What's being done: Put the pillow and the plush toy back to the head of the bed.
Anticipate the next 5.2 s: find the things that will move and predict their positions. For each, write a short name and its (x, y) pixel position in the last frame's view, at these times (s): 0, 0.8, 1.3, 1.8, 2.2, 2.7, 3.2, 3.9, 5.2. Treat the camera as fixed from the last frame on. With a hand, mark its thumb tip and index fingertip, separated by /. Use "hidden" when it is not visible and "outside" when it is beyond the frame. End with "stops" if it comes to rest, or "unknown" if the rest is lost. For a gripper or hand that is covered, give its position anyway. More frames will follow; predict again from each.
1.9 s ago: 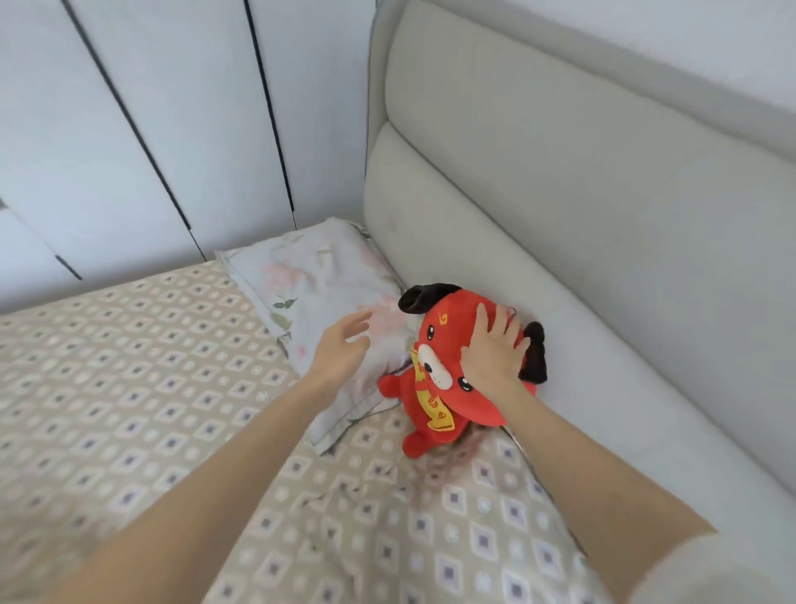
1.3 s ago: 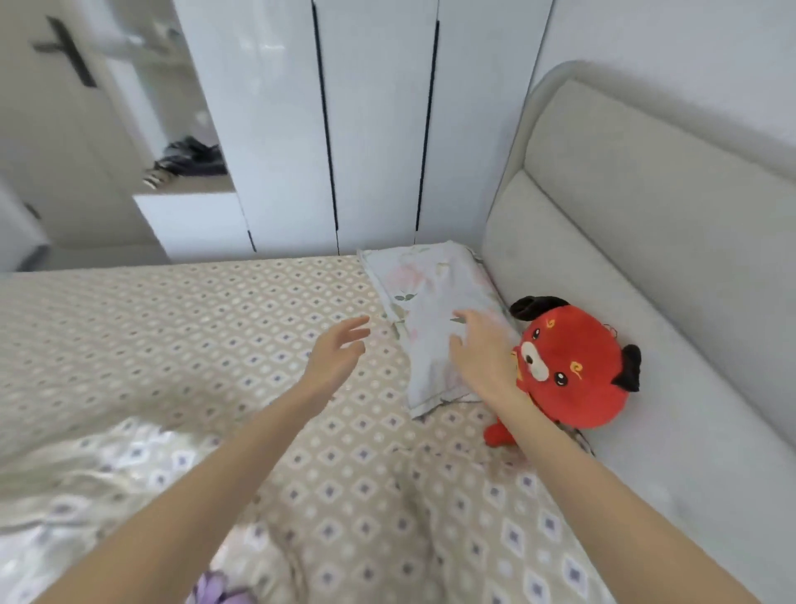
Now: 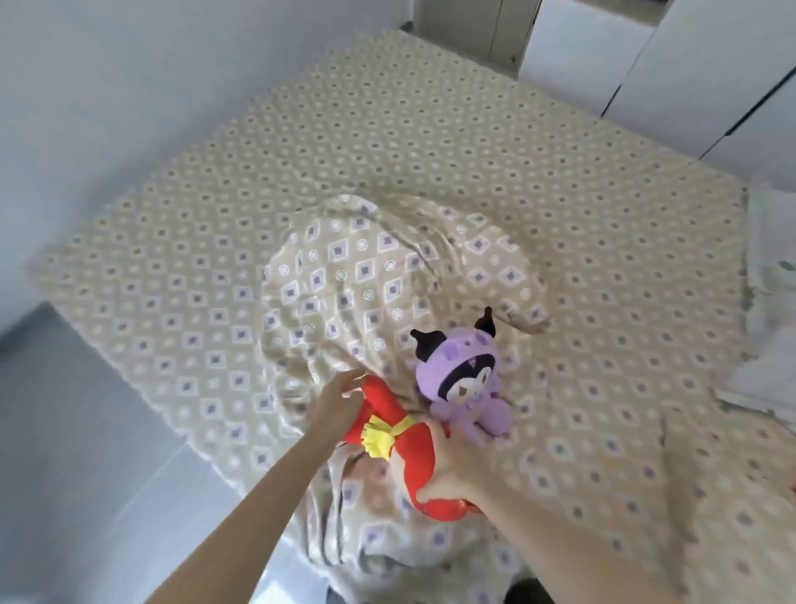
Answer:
small red dog plush with yellow scarf: (404, 446) (498, 314) (692, 307) outside outside outside outside outside outside
purple plush toy: (463, 380) (463, 380) (463, 380) (463, 380) (463, 380) (463, 380) (463, 380) (463, 380) (539, 369)
left hand: (356, 396)/(367, 371) (494, 368)/(515, 318) (760, 340)/(761, 286) outside outside outside outside (479, 328)/(491, 309) (568, 311)/(571, 315)
right hand: (419, 501)/(427, 423) (619, 247)/(623, 226) outside outside outside outside outside (583, 371)/(579, 353) (598, 392)/(603, 320)

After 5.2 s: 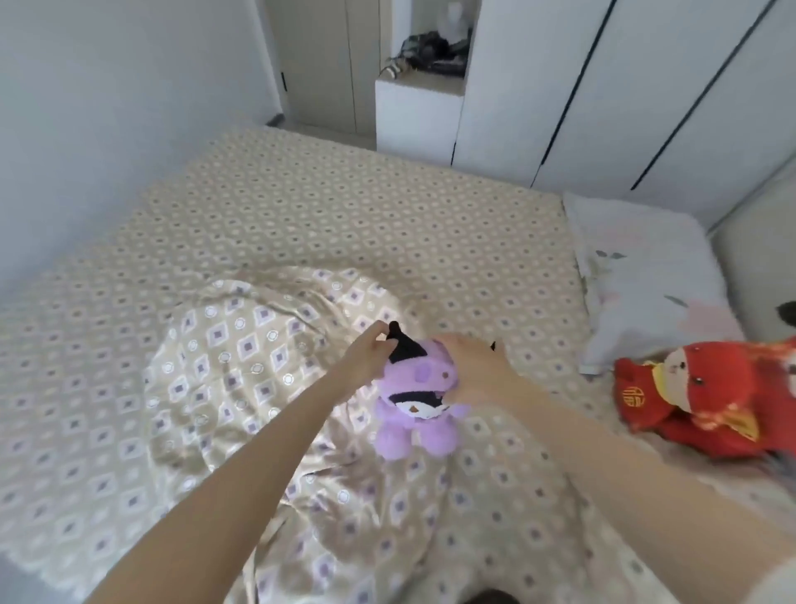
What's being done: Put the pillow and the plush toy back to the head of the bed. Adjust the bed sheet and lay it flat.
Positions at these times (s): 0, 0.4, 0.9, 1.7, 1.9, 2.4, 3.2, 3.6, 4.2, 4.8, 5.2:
purple plush toy: (418, 392) (530, 386) (647, 394) (595, 398) (594, 395) (607, 388) (615, 385) stops
left hand: (393, 339)/(397, 342) (551, 315)/(556, 306) (648, 330)/(654, 322) (600, 329)/(609, 327) (601, 330)/(611, 327) (589, 321)/(602, 315) (416, 405)/(442, 382) (301, 538)/(328, 510) outside outside outside
right hand: (439, 400)/(433, 338) (584, 378)/(594, 345) (717, 386)/(754, 396) (638, 377)/(666, 360) (647, 370)/(669, 354) (664, 362)/(661, 352) (544, 453)/(548, 413) (464, 601)/(471, 550) outside outside outside/(128, 601)

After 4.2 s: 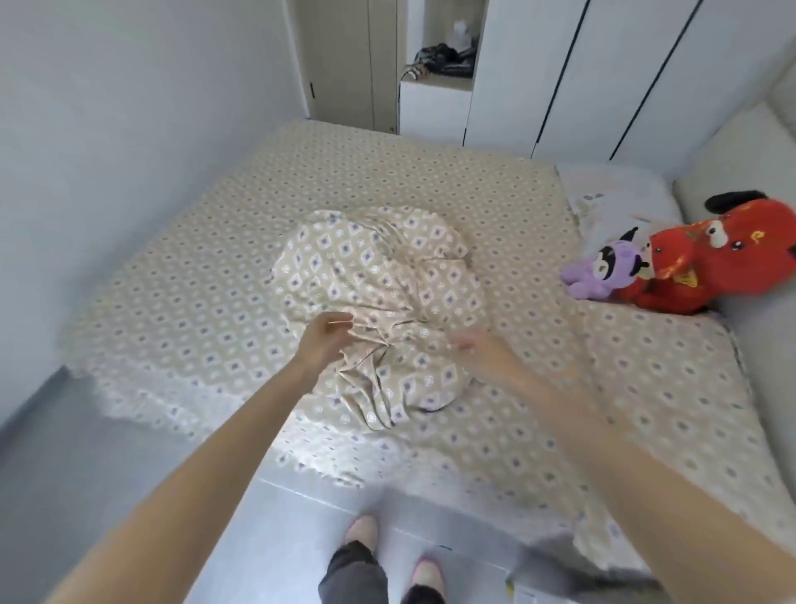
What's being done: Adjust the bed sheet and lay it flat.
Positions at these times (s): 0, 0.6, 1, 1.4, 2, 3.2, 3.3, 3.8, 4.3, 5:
beige diamond-patterned loose sheet: (379, 305) (379, 305) (379, 305) (378, 307) (359, 267) (357, 211) (358, 213) (363, 210) (371, 218) (368, 202)
left hand: (345, 335)/(350, 320) (225, 333)/(234, 325) (244, 307)/(249, 303) (271, 290)/(279, 287) (290, 268)/(300, 261) (287, 10)/(280, 13) outside (292, 66)/(272, 47) (297, 96)/(299, 111) (274, 20)/outside
right hand: (454, 351)/(445, 338) (317, 356)/(318, 355) (317, 344)/(321, 350) (331, 353)/(337, 355) (345, 225)/(331, 211) (296, 116)/(325, 116) (326, 85)/(347, 99) outside/(308, 3) (332, 19)/outside (340, 17)/(320, 26)

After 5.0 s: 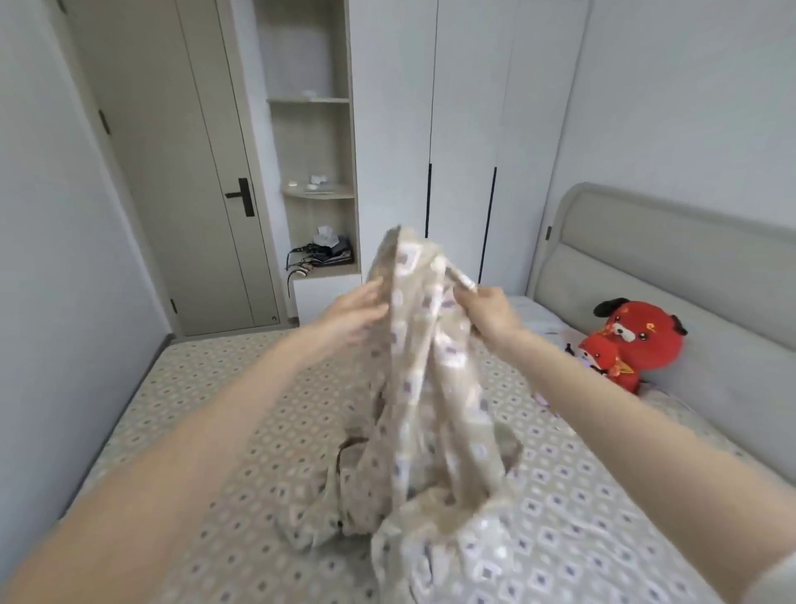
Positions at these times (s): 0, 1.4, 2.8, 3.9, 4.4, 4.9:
beige diamond-patterned loose sheet: (423, 423) (308, 471) outside outside (212, 370) (281, 392)
left hand: (393, 307)/(388, 276) (307, 304)/(298, 286) outside outside (141, 266)/(121, 253) (223, 353)/(214, 340)
right hand: (458, 290)/(454, 304) (412, 314)/(413, 308) outside outside (231, 254)/(259, 229) (283, 343)/(277, 340)

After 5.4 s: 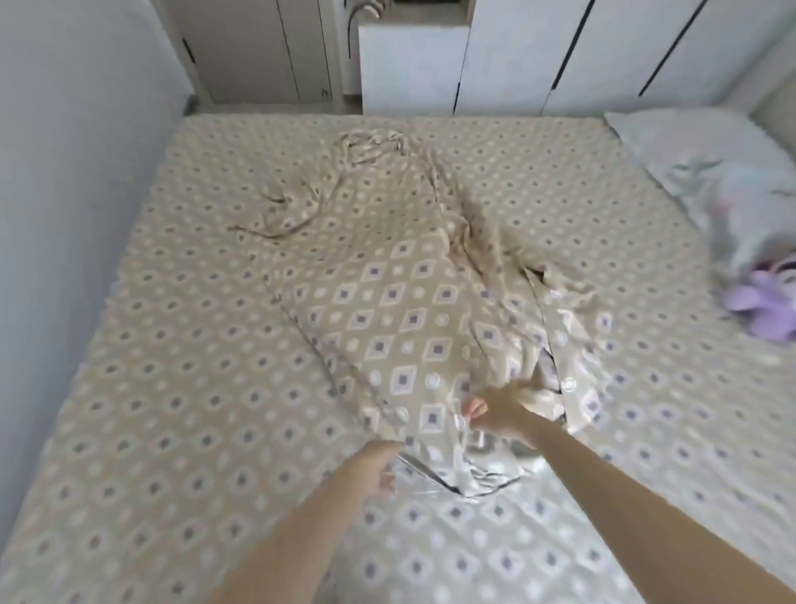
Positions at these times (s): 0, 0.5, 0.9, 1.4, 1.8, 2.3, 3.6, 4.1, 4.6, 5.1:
beige diamond-patterned loose sheet: (429, 305) (430, 310) (427, 296) (396, 343) (378, 378) (285, 458) outside outside outside hidden
left hand: (406, 451)/(394, 458) (416, 451)/(425, 439) (388, 405)/(388, 402) (273, 359)/(289, 367) outside outside unknown
right hand: (478, 423)/(466, 415) (472, 440)/(452, 421) (467, 447)/(451, 386) (369, 508)/(400, 436) (368, 430)/(388, 396) unknown

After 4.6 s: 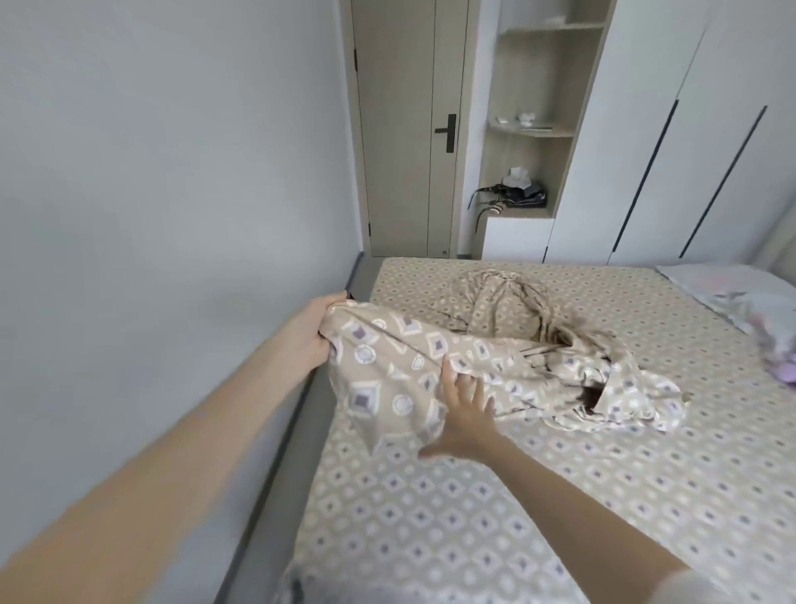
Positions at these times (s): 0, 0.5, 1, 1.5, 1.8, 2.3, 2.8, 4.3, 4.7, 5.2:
beige diamond-patterned loose sheet: (510, 361) (479, 365) (472, 353) (460, 354) (441, 386) (411, 412) (413, 422) (399, 473) (422, 445) (422, 445)
left hand: (354, 299)/(360, 308) (276, 325)/(280, 331) (263, 300)/(261, 301) (242, 328)/(248, 330) (194, 374)/(200, 366) (167, 443)/(167, 442) (196, 452)/(199, 473) (163, 579)/(159, 578) (185, 541)/(205, 523) (280, 470)/(298, 455)
right hand: (415, 454)/(448, 358) (385, 465)/(399, 373) (362, 361)/(376, 323) (366, 375)/(368, 361) (317, 441)/(314, 428) (245, 546)/(276, 539) (308, 567)/(314, 560) outside outside (381, 585)/(380, 558)

